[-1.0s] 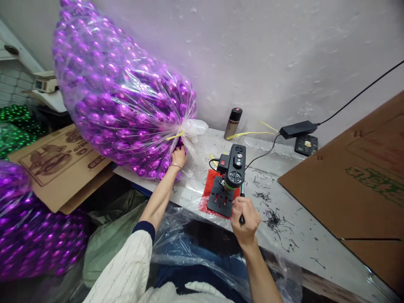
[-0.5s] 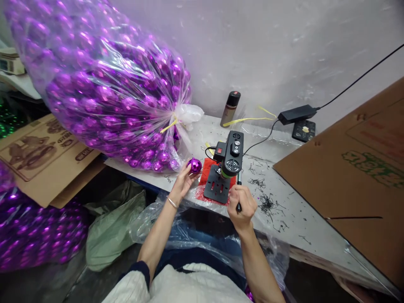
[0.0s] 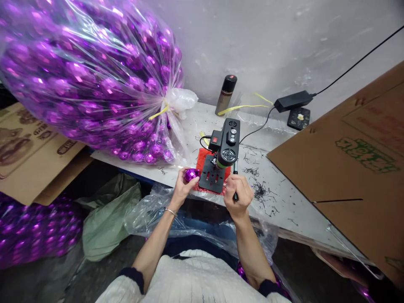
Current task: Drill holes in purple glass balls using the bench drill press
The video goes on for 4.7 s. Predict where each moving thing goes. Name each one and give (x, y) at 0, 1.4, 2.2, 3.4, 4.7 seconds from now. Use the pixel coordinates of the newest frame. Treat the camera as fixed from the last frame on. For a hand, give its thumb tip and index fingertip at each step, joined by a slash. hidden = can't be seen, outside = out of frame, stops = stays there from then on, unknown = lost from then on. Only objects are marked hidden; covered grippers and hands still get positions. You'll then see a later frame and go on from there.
purple glass ball: (190, 175) (215, 172) (214, 173) (211, 210) hidden
left hand: (197, 177)/(190, 169) (220, 182)/(216, 166) (219, 183)/(215, 167) (216, 225)/(214, 199) (176, 144)/(179, 145)
right hand: (230, 181)/(225, 188) (232, 180)/(226, 185) (227, 188)/(221, 191) (231, 180)/(225, 187) (229, 182)/(224, 189)

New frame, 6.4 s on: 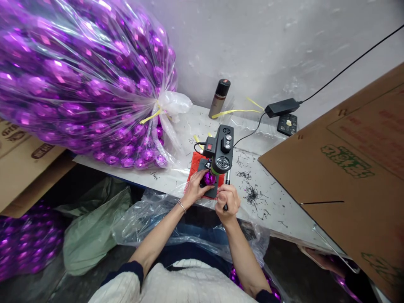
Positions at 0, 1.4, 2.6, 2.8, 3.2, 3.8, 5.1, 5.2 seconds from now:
drill press lever with black grip: (226, 197) (235, 192) (230, 196) (230, 196) (231, 196) (235, 194) (226, 197) (227, 196)
purple glass ball: hidden hidden (161, 130) (165, 143) (188, 172) (205, 176) (210, 178) (210, 178)
left hand: (214, 186)/(209, 171) (213, 198)/(207, 178) (166, 138)/(163, 128) (163, 141)/(165, 139) (184, 169)/(187, 168) (208, 183)/(203, 169) (213, 187)/(208, 171) (213, 187)/(208, 171)
right hand: (222, 194)/(216, 197) (231, 185)/(225, 193) (225, 189)/(219, 196) (225, 189)/(219, 196) (226, 189)/(220, 197) (229, 186)/(222, 194) (222, 194)/(216, 198) (223, 194)/(217, 198)

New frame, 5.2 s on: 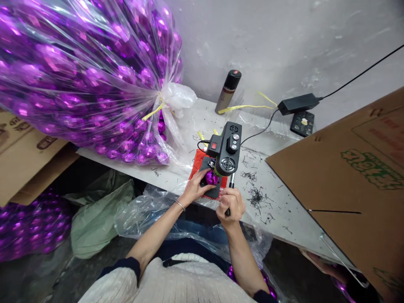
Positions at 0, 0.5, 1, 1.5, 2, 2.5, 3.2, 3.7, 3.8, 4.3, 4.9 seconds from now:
purple glass ball: (212, 178) (212, 178) (211, 178) (211, 178) (203, 223) hidden hidden hidden hidden hidden hidden
purple glass ball: hidden hidden hidden hidden hidden hidden (175, 157) (191, 184) (193, 180) (186, 177) (192, 172)
left hand: (215, 187)/(211, 170) (215, 187)/(211, 170) (215, 187)/(211, 170) (214, 186)/(210, 169) (208, 239)/(207, 212) (160, 127)/(162, 123) (178, 159)/(173, 148) (189, 180)/(191, 179) (190, 179)/(191, 177) (183, 172)/(191, 174) (190, 170)/(193, 171)

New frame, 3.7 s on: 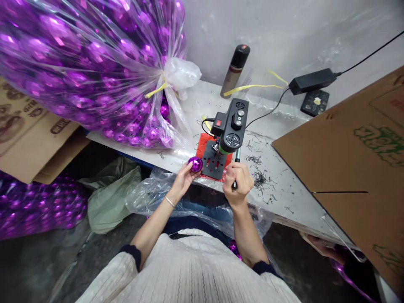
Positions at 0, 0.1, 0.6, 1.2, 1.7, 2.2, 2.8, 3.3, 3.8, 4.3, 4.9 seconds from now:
drill press lever with black grip: (235, 176) (236, 176) (236, 176) (236, 175) (242, 172) (242, 172) (241, 173) (240, 174) (233, 177) (231, 177) (244, 172)
purple glass ball: (196, 165) (197, 162) (190, 158) (197, 155) (212, 158) (213, 157) (209, 155) (216, 160) stops
left hand: (193, 162)/(195, 161) (194, 160)/(195, 159) (187, 153)/(195, 156) (195, 152)/(197, 154) (215, 164)/(212, 153) (217, 164)/(213, 152) (209, 157)/(209, 149) (220, 167)/(217, 153) stops

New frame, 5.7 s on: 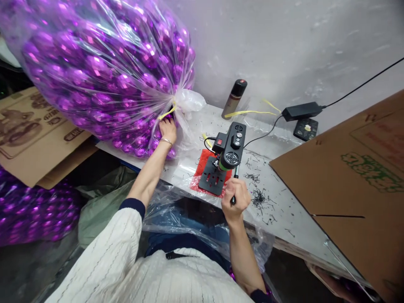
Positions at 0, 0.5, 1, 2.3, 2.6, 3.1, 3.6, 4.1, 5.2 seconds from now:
purple glass ball: hidden (185, 162) (201, 170) (216, 174) stops
left hand: (172, 126)/(173, 121) (182, 156)/(186, 153) (198, 168)/(198, 163) (219, 183)/(216, 167) stops

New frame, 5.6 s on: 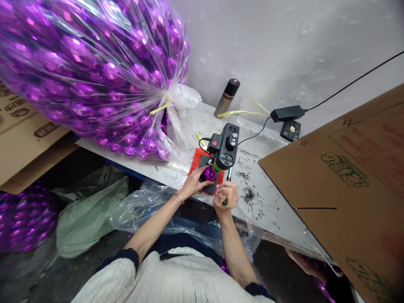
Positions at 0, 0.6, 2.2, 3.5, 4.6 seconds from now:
purple glass ball: (210, 173) (194, 214) hidden hidden hidden
left hand: (212, 183)/(210, 167) (196, 225)/(198, 207) (173, 125)/(170, 120) (206, 177)/(201, 166) (212, 183)/(209, 168)

